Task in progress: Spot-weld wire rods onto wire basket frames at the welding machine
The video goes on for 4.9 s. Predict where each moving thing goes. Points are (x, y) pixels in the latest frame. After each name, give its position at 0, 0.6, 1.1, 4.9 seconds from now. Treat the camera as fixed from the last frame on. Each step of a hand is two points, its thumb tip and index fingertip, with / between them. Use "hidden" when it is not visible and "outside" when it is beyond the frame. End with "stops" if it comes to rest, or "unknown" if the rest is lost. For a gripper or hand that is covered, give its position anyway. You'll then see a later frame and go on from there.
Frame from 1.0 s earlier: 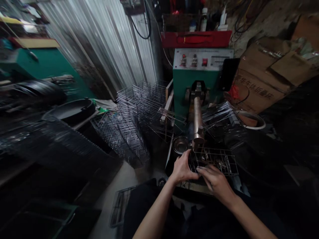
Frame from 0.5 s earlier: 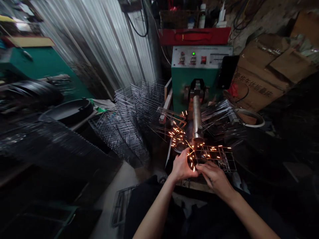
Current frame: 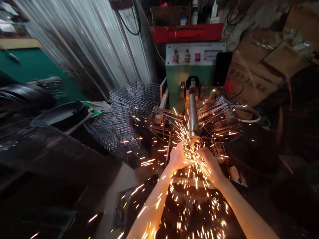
wire basket frame: (208, 150) (206, 149) (205, 148) (206, 173)
right hand: (199, 157)/(195, 154) (197, 156)/(196, 151) (196, 154)/(198, 150) (243, 183)/(235, 180)

